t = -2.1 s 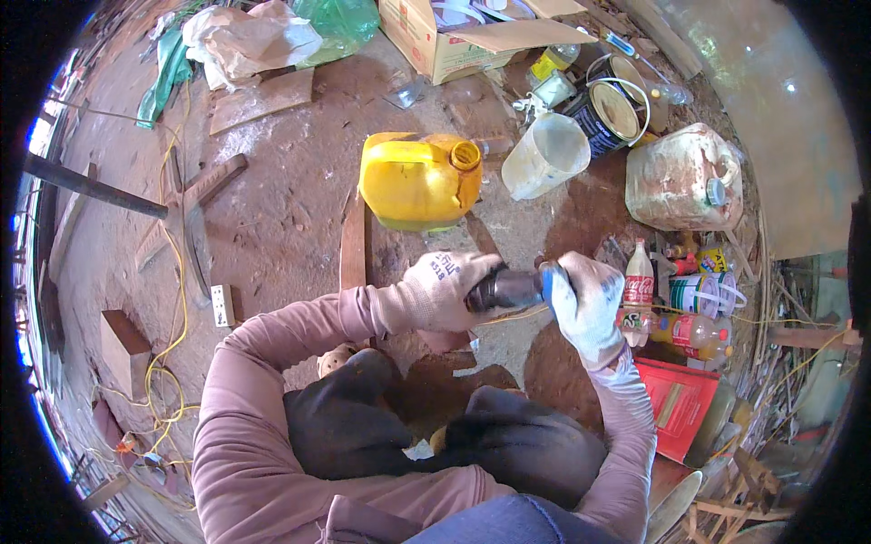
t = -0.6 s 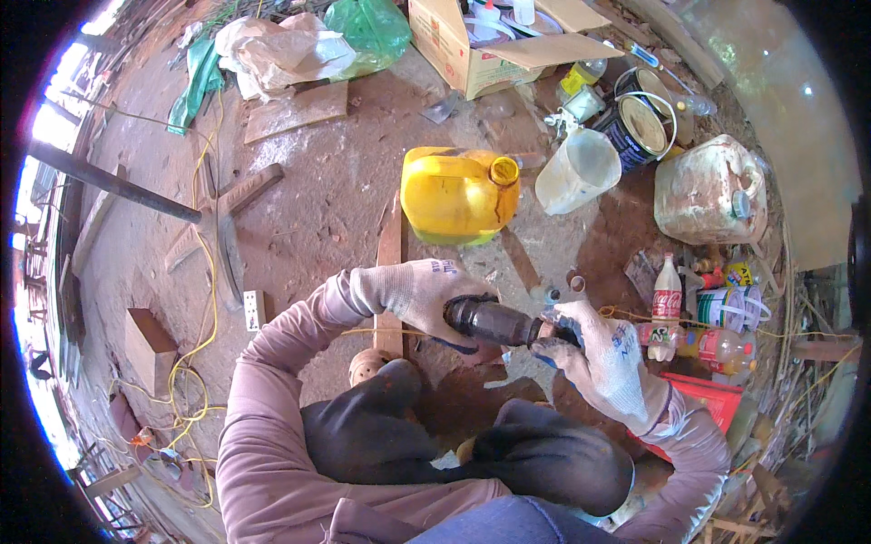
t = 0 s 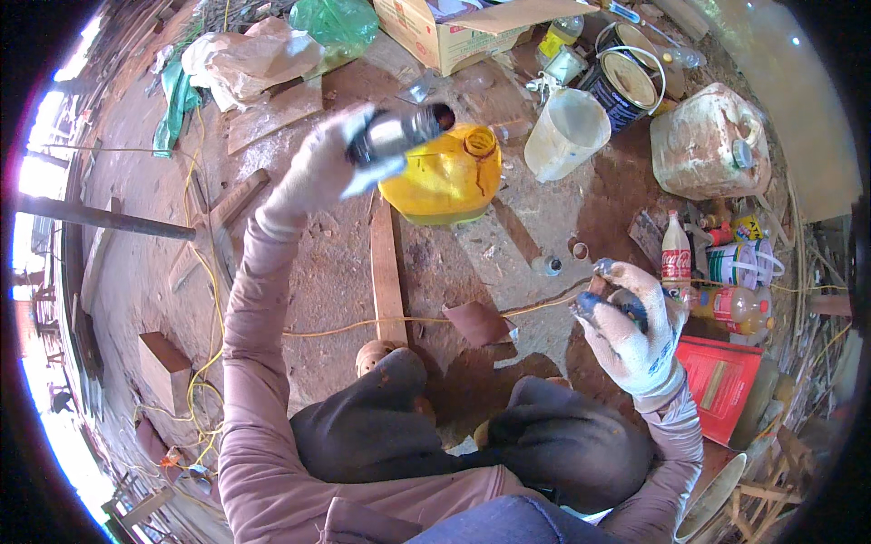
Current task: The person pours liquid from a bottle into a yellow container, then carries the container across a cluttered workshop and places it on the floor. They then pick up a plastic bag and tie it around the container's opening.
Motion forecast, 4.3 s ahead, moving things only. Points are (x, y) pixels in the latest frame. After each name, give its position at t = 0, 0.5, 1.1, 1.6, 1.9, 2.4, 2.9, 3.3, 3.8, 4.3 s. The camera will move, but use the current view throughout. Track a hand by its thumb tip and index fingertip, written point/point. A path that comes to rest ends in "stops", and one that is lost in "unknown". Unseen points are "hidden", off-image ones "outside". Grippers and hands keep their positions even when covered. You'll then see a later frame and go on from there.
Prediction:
dark bottle with yellow label: (378, 137) (393, 99) (401, 101) (400, 99) (401, 98) (403, 95) (405, 92) (408, 92) (412, 92) (418, 92)
small bottle cap: (597, 287) (581, 311) (577, 313) (574, 310) (573, 309) (571, 310) (569, 311) (567, 311) stops
left hand: (397, 163)/(388, 121) (384, 106)/(407, 76) (385, 104)/(415, 80) (381, 102)/(415, 78) (381, 99)/(415, 77) (382, 98)/(418, 73) (381, 95)/(420, 67) (384, 83)/(422, 67) (394, 80)/(427, 71) (399, 79)/(431, 69)
right hand: (583, 313)/(583, 303) (574, 329)/(590, 300) (572, 329)/(584, 298) (573, 328)/(583, 294) (574, 325)/(582, 293) (571, 329)/(578, 292) (568, 334)/(576, 295) (566, 334)/(572, 295) (566, 328)/(572, 294) (567, 321)/(571, 294)

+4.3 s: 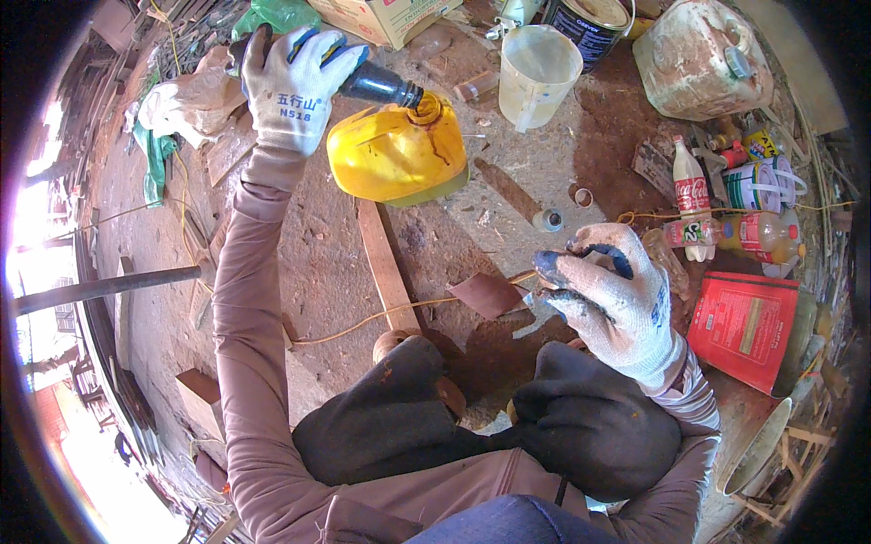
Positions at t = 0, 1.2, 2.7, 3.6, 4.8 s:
dark bottle with yellow label: (351, 78) (370, 73) (363, 84) (353, 81) (386, 152)
small bottle cap: (547, 280) (534, 262) (525, 275) (520, 275) (476, 152)
green jug cap: hidden (577, 276) (569, 289) (564, 289) hidden
left hand: (328, 72)/(357, 51) (334, 64)/(371, 43) (343, 87)/(366, 62) (335, 82)/(357, 58) (374, 175)/(367, 118)
right hand: (559, 293)/(554, 262) (549, 277)/(542, 243) (539, 289)/(534, 254) (534, 290)/(528, 258) (489, 177)/(494, 122)

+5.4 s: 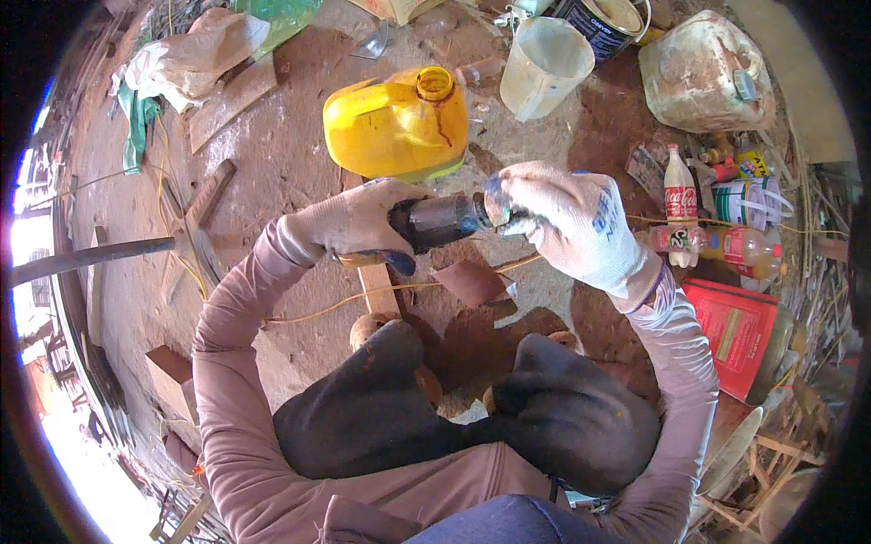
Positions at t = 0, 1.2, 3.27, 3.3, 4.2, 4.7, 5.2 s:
dark bottle with yellow label: (415, 222) (455, 291) (443, 236) stops
small bottle cap: (494, 208) (512, 290) (491, 266) stops
yellow plastic jug: (396, 126) (396, 126) (419, 135) (419, 133) (418, 131) (430, 131) (395, 158)
green jug cap: hidden hidden (488, 75) (491, 71) (458, 89) hidden hidden
left hand: (413, 264)/(432, 206) (443, 309)/(463, 280) (424, 114)/(402, 92) (425, 113)/(404, 92) (421, 122)/(411, 97) (408, 128)/(402, 100) (399, 127)/(385, 114)
right hand: (520, 217)/(507, 191) (513, 299)/(512, 278) (505, 76)/(477, 48) (505, 73)/(481, 45) (455, 97)/(443, 63) (469, 87)/(480, 66) (433, 116)/(420, 76)

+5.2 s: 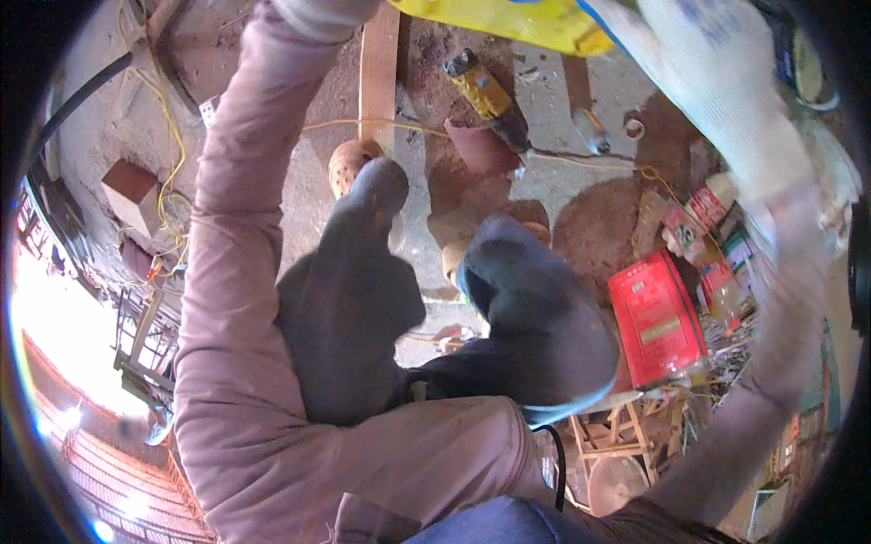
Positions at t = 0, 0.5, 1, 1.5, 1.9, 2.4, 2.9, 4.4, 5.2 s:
yellow plastic jug: (504, 19) (498, 192) (411, 491) (263, 407) (179, 410) (91, 349) (36, 295) hidden hidden
green jug cap: hidden hidden outside (218, 436) (163, 431) (88, 376) hidden hidden hidden
left hand: outside (570, 359)/(534, 320) outside (241, 518)/(245, 492) (167, 488)/(171, 474) (83, 430)/(82, 418) unknown
right hand: (599, 16)/outside (610, 369)/(668, 328) outside (254, 397)/(297, 380) (157, 393)/(173, 384) (66, 316)/(82, 308) unknown

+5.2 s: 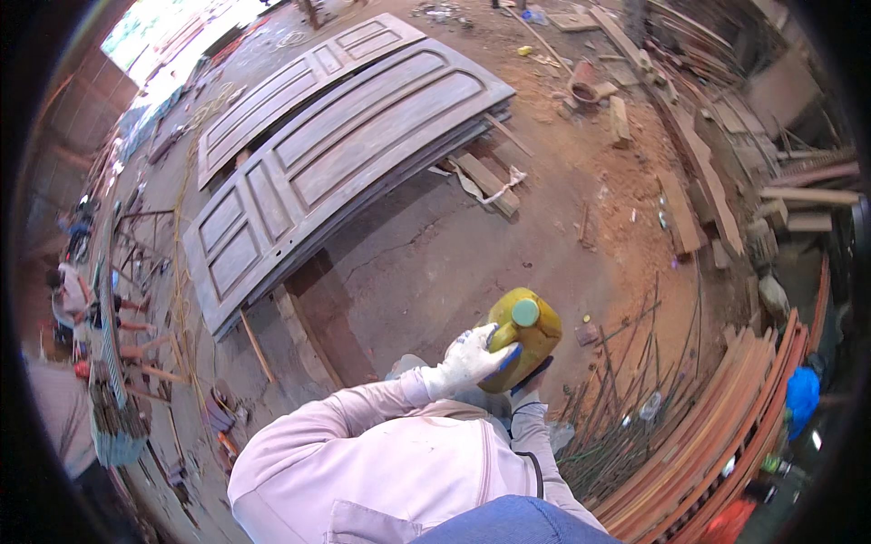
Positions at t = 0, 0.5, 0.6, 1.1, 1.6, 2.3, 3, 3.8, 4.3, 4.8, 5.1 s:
yellow plastic jug: (520, 337) (513, 306) (500, 296) (496, 230) (588, 190) (612, 106) (548, 18) outside outside (440, 15) (444, 22)
green jug cap: (525, 313) (522, 277) (515, 266) (507, 203) (596, 173) (611, 96) (538, 15) outside (443, 0) (435, 18) (440, 23)
left hand: (513, 351)/(502, 338) (529, 316)/(509, 308) (517, 305)/(493, 295) (515, 242)/(495, 239) (594, 184)/(572, 181) (612, 93)/(601, 98) (548, 2)/(541, 12) outside outside (444, 18)/(443, 22) (450, 23)/(448, 29)

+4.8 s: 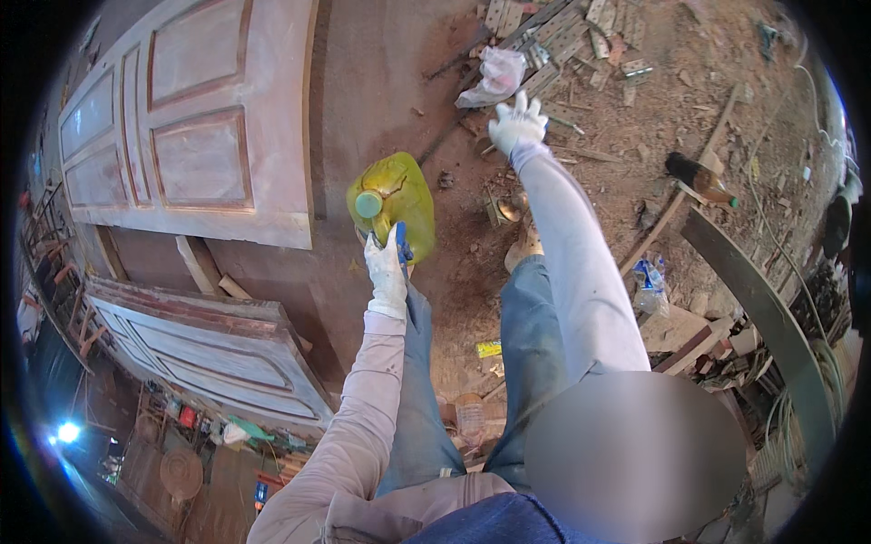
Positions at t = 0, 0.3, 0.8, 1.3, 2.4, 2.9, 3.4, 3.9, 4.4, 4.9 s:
green jug cap: (367, 204) (375, 225) (369, 231) (369, 231) hidden hidden hidden hidden hidden hidden
translucent pinkish plastic bag: (495, 76) (511, 76) (504, 235) hidden hidden hidden hidden hidden hidden hidden
left hand: (396, 223)/(390, 216) (404, 240)/(396, 233) (530, 287)/(506, 244) outside/(745, 491) unknown
right hand: (491, 123)/(502, 108) (516, 97)/(521, 81) (559, 292)/(567, 263) unknown

